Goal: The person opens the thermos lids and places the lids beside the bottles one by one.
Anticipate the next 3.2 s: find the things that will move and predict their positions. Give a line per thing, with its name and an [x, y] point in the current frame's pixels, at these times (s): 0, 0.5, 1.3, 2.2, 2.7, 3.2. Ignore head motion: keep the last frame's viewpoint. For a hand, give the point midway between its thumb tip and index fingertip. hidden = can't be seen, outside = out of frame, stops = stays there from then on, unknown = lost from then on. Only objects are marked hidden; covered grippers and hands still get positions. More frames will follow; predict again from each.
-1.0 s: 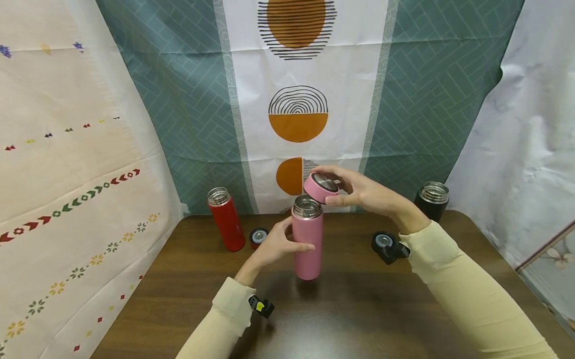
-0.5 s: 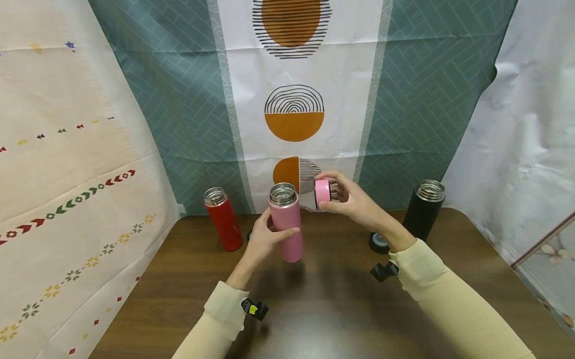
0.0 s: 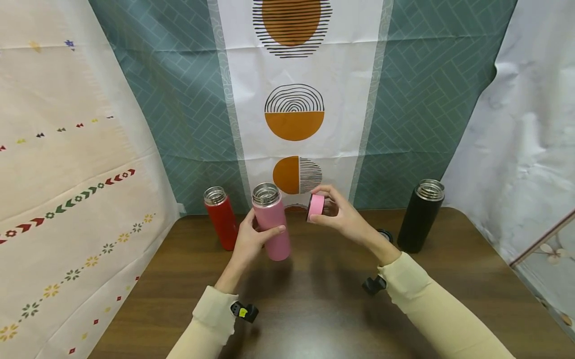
pink thermos bottle: [271, 222] [256, 224] [222, 233] [207, 241] stops
pink thermos lid: [315, 207] [302, 222] [273, 247] [245, 266] [244, 271] [243, 271]
left hand: [274, 216] [258, 220] [223, 226] [204, 233] stops
right hand: [309, 206] [300, 222] [266, 249] [242, 269] [241, 273] [240, 273]

